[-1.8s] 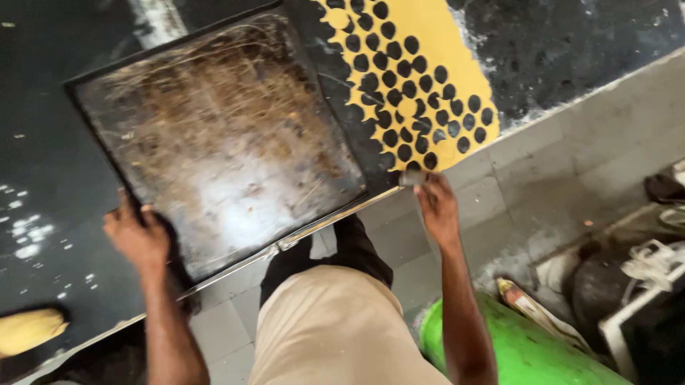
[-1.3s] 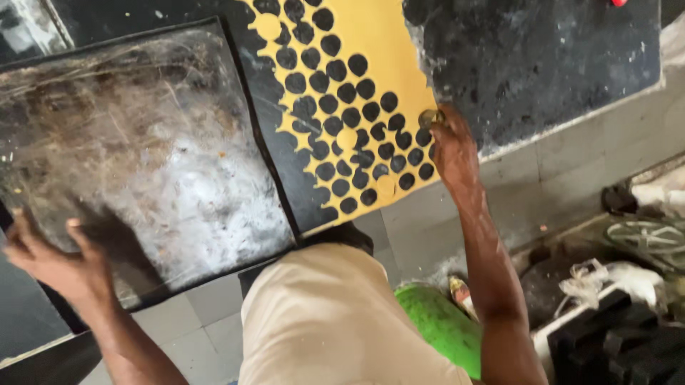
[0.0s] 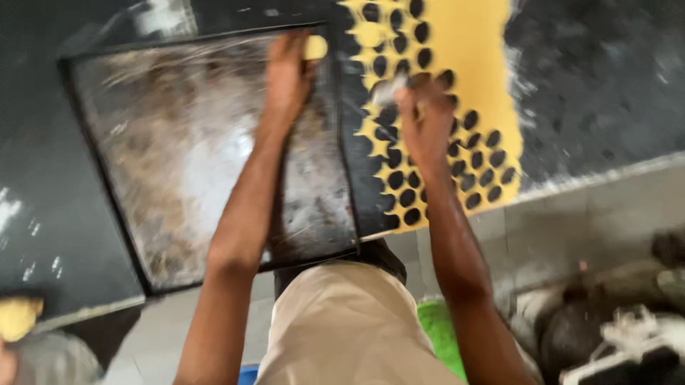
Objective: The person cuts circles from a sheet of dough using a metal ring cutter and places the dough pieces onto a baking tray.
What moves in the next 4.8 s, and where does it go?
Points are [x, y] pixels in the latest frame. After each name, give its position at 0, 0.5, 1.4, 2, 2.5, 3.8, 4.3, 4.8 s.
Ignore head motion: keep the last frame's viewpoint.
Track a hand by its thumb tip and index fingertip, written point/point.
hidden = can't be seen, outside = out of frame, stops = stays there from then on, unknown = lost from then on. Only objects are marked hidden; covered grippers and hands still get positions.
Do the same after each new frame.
metal ring cutter: [390, 90] [520, 122] [324, 68] [531, 142] [516, 126] [493, 102] [394, 133] [421, 134]
yellow dough circle: hidden hidden [311, 82] [319, 84] [324, 88] stops
left hand: [312, 64]/[308, 31] [312, 64]/[307, 33] [301, 85]/[307, 57] [327, 96]/[317, 66] [292, 122]/[288, 102] [325, 130]/[315, 110] [302, 159]/[306, 135] [332, 161]/[326, 133]
right hand: [398, 93]/[402, 98] [526, 138]/[521, 127] [319, 69]/[332, 65] [544, 154]/[536, 147] [525, 119]/[535, 110] [499, 106]/[493, 105] [387, 148]/[408, 140] [432, 146]/[430, 141]

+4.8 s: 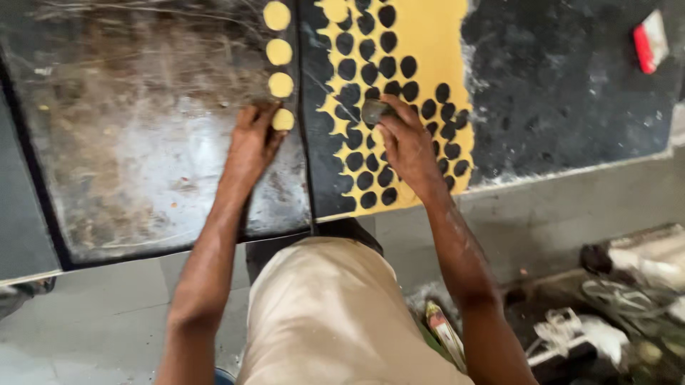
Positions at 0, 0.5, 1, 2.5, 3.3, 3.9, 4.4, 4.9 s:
metal ring cutter: [375, 111] [436, 81] [291, 146] [294, 174] [435, 58] [315, 211] [470, 206] [466, 213]
left hand: [285, 134]/[280, 102] [292, 137]/[279, 102] [270, 157]/[276, 132] [273, 190]/[283, 162] [281, 186]/[276, 164] [264, 211]/[275, 186] [303, 217]/[309, 190] [412, 195]/[422, 175]
right hand: [385, 125]/[384, 120] [432, 81]/[435, 73] [286, 163]/[299, 148] [293, 185]/[306, 169] [444, 59]/[438, 60] [299, 215]/[318, 199] [483, 206]/[482, 210] [474, 216]/[475, 215]

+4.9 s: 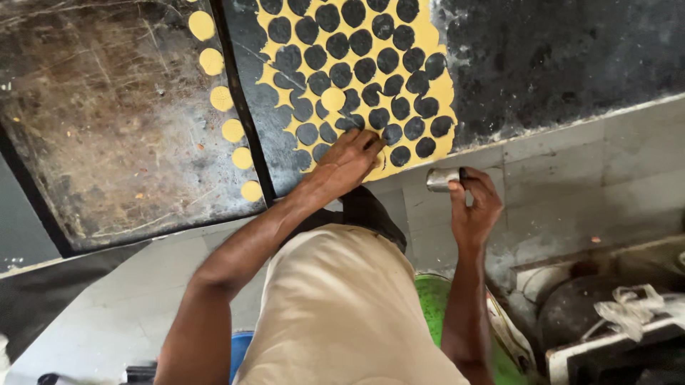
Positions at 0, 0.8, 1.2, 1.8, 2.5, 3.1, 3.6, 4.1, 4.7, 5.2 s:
metal ring cutter: [443, 180] [416, 155] [388, 155] [392, 169] [376, 156] [397, 168] [375, 150] [413, 154] [430, 160] [473, 135]
yellow dough circle: [377, 157] [239, 55] outside [163, 13] stops
yellow dough circle: outside outside outside outside [162, 29] [177, 53] stops
yellow dough circle: [333, 99] [333, 99] [333, 99] [333, 99] [333, 99] [336, 100] [178, 65] hidden hidden hidden
left hand: [376, 165]/[385, 141] [303, 123]/[312, 105] [176, 15]/outside outside [184, 49]/[150, 12] [337, 108]/[333, 78] [203, 83]/[182, 63] [236, 101]/[210, 75] [372, 182]/[382, 145] [356, 196]/[331, 148]
right hand: [451, 182]/[456, 181] [426, 150]/[430, 147] [394, 152]/[402, 152] [400, 169]/[408, 166] [382, 155]/[389, 151] [406, 169]/[411, 166] [385, 151]/[391, 148] [420, 157]/[426, 157] [440, 162]/[443, 161] [472, 148]/[471, 141]

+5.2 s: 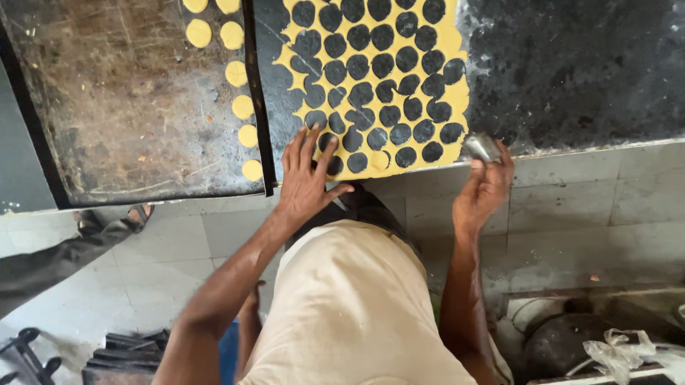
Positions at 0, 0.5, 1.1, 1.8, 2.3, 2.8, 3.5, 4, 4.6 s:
dark metal baking tray: [137, 91] [137, 91] [137, 91] [137, 91] [137, 91] [137, 91] [139, 73] [160, 75] [176, 93]
metal ring cutter: [481, 148] [463, 149] [462, 149] [492, 113] [479, 49] [426, 63] [441, 85] outside outside
yellow dough sheet with holes: [377, 83] [379, 86] [382, 91] [380, 83] [374, 49] [365, 39] outside stops
left hand: [353, 190]/[335, 137] [382, 186]/[364, 127] [367, 176]/[324, 124] [424, 163]/[417, 108] [339, 86]/[296, 52] [336, 78]/[299, 41] [280, 135]/[254, 129] [304, 94]/[295, 95] [205, 70]/[199, 65]
right hand: [478, 160]/[477, 153] [465, 163]/[469, 149] [464, 165]/[464, 156] [496, 128]/[496, 120] [481, 62]/[480, 60] [431, 83]/[433, 76] [447, 85]/[453, 79] outside outside

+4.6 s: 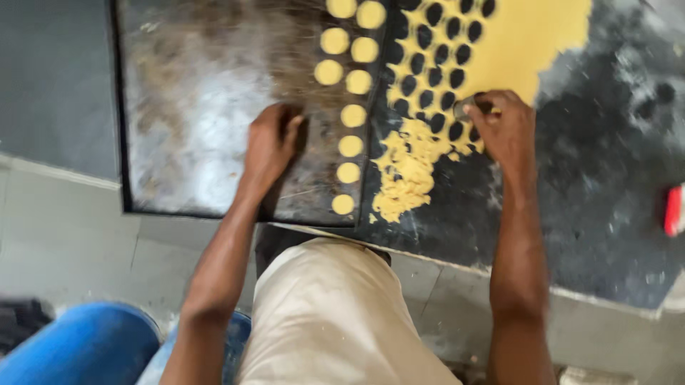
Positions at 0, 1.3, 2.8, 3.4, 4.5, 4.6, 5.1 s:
metal ring cutter: [468, 108] [481, 87] [454, 122] [440, 149] [355, 190] [392, 170] [539, 105]
left hand: [299, 117]/[293, 109] [303, 136]/[299, 115] [294, 176]/[298, 155] [322, 178]/[327, 149] [314, 214]/[321, 190] [315, 219]/[325, 192] [332, 236]/[334, 225]
right hand: [468, 108]/[478, 98] [482, 83]/[494, 79] [449, 127]/[470, 129] [442, 164]/[444, 154] [353, 186]/[361, 182] [391, 175]/[401, 177] [540, 114]/[532, 112]

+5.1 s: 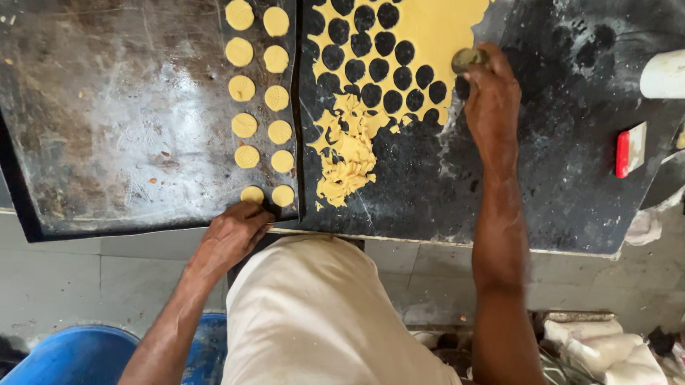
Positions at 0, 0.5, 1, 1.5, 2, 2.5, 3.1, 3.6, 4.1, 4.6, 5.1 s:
metal ring cutter: [467, 62] [414, 56] outside [451, 45] [371, 41] [308, 45] [423, 22] [255, 92] outside [350, 28] [326, 69]
yellow dough circle: [252, 196] [272, 201] stops
left hand: [269, 228]/[270, 216] [222, 156]/[222, 144] [210, 3]/outside outside [176, 8]/outside [224, 46]/[214, 2] [190, 39]/[180, 18] [183, 63]/[186, 42] [181, 97]/[180, 79] [179, 93]/[180, 71] [223, 80]/[213, 42]
right hand: [469, 71]/[461, 70] [414, 51]/[428, 40] outside [455, 60]/[446, 54] [364, 45]/[385, 36] [317, 50]/[317, 49] [420, 19]/[420, 16] [260, 96]/[265, 87] outside [347, 39]/[363, 30] [336, 71]/[342, 70]

